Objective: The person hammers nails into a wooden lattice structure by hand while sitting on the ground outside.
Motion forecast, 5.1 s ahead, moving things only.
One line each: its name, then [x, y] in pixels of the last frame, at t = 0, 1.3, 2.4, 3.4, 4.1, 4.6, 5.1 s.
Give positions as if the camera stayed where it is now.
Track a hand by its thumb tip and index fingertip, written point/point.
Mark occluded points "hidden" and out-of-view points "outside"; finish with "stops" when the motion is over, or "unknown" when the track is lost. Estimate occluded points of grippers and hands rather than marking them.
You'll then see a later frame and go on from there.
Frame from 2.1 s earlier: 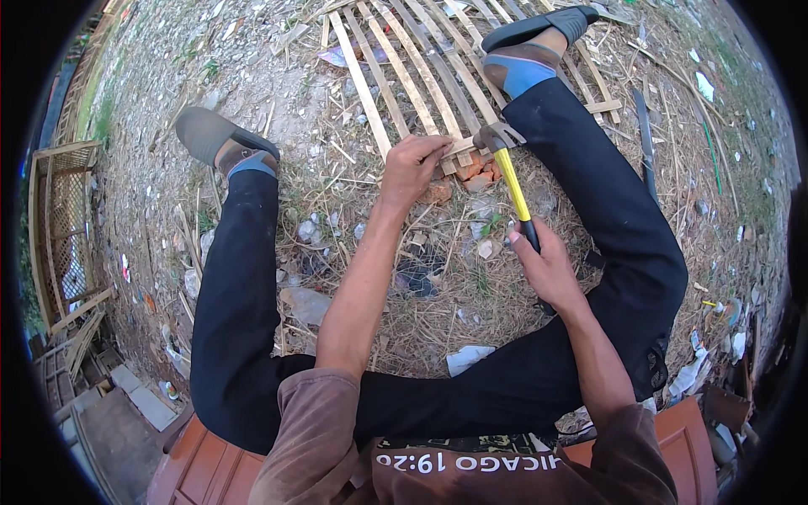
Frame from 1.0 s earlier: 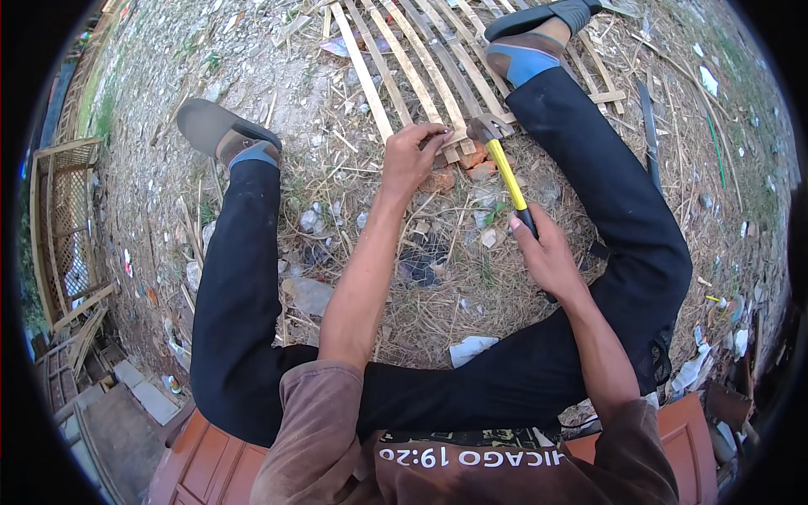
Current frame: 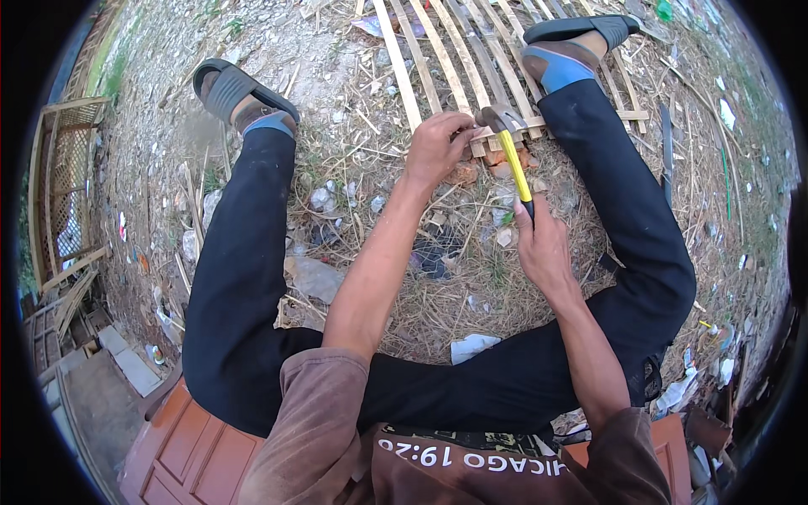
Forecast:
yellow-handled claw hammer: [521, 183] [591, 214] [564, 262] [563, 261] [556, 188] [553, 202] [554, 207]
left hand: [477, 132]/[472, 124] [483, 129]/[477, 126] [489, 123]/[482, 119] [501, 126]/[491, 121] [490, 132]/[484, 127] stops
right hand: [520, 203]/[530, 211] [576, 236]/[569, 242] [550, 287]/[542, 296] [547, 284]/[540, 297] [545, 210]/[539, 232] [542, 218]/[534, 240] [543, 225]/[534, 244]

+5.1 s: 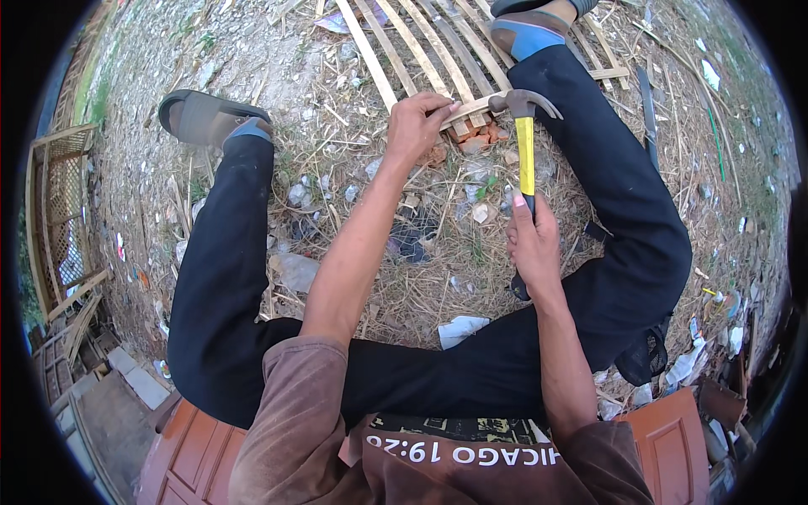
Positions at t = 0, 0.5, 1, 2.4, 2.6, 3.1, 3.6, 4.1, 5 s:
yellow-handled claw hammer: [526, 177] [522, 178] [505, 155] [508, 159] [507, 156] [518, 135] [585, 146] [497, 166] [548, 195]
wooden slat lattice panel: [458, 37] [458, 37] [458, 37] [458, 37] [458, 37] [458, 37] [458, 37] [458, 37] [445, 56]
left hand: [454, 109]/[450, 103] [456, 110]/[452, 105] [456, 111]/[454, 105] [465, 114]/[449, 101] [466, 120]/[445, 98] [387, 110]/[383, 99] [387, 107]/[371, 96] [393, 102]/[374, 92] [406, 93]/[401, 98]
right hand: [516, 196]/[511, 217] [513, 196]/[510, 213] [498, 178]/[506, 184] [499, 180]/[508, 186] [499, 176]/[505, 185] [499, 165]/[505, 174] [518, 166]/[513, 180] [509, 172]/[516, 183] [534, 214]/[528, 224]

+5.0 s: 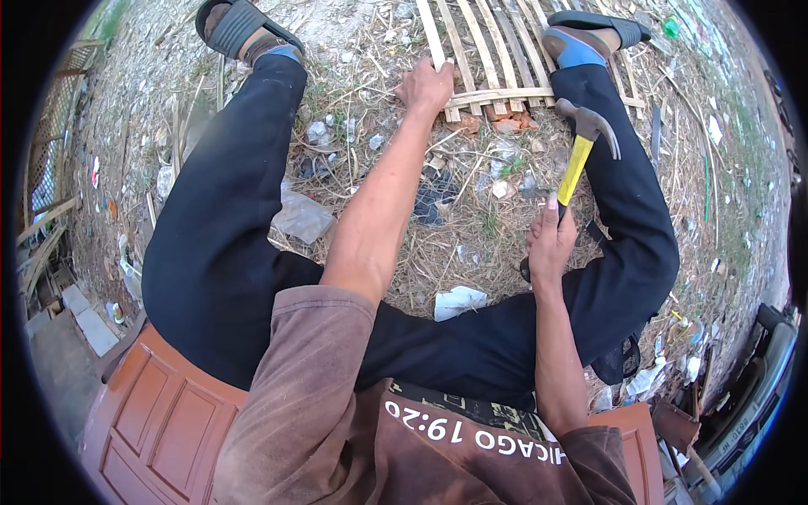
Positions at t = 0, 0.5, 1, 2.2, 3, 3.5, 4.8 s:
yellow-handled claw hammer: [569, 184] [570, 210] [547, 194] [524, 158] [579, 216] [575, 257] [549, 299]
wooden slat lattice panel: [515, 40] [516, 17] [504, 34] [508, 40] [495, 22] [498, 18] [498, 25]
left hand: [450, 64]/[440, 69] [443, 46]/[439, 54] [432, 67]/[428, 73] [434, 67]/[431, 76] [433, 65]/[429, 73] [434, 58]/[430, 68] [419, 57]/[413, 65]
right hand: [555, 198]/[545, 207] [553, 223]/[543, 237] [534, 206]/[527, 218] [532, 168]/[538, 178] [543, 240]/[549, 252] [537, 280]/[543, 292] [608, 315]/[534, 366]

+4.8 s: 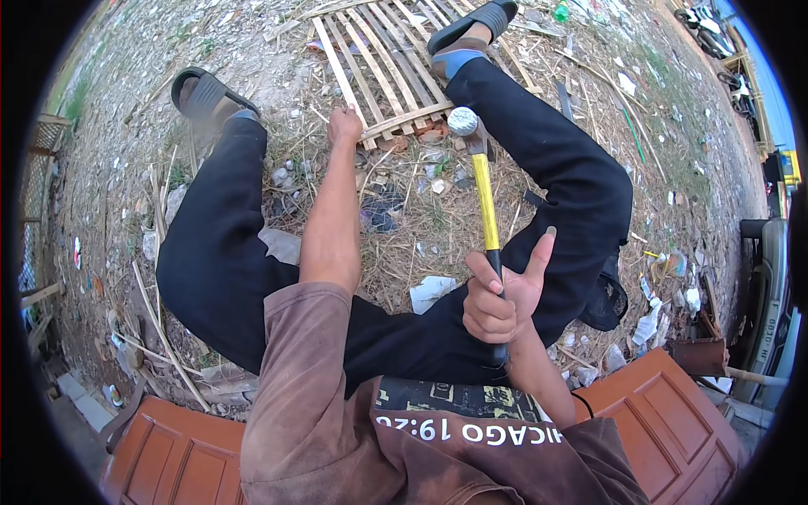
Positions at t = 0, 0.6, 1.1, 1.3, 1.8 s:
yellow-handled claw hammer: [490, 230] [456, 177] [471, 155] [473, 162] [476, 160]
left hand: [353, 105]/[350, 113] [333, 107]/[337, 117] [338, 86]/[343, 96] [344, 78]/[351, 87] [340, 76]/[346, 85]
right hand: [552, 232]/[498, 286] [488, 200]/[456, 228] [476, 171]/[469, 181] [484, 169]/[467, 186] [482, 179]/[474, 165]

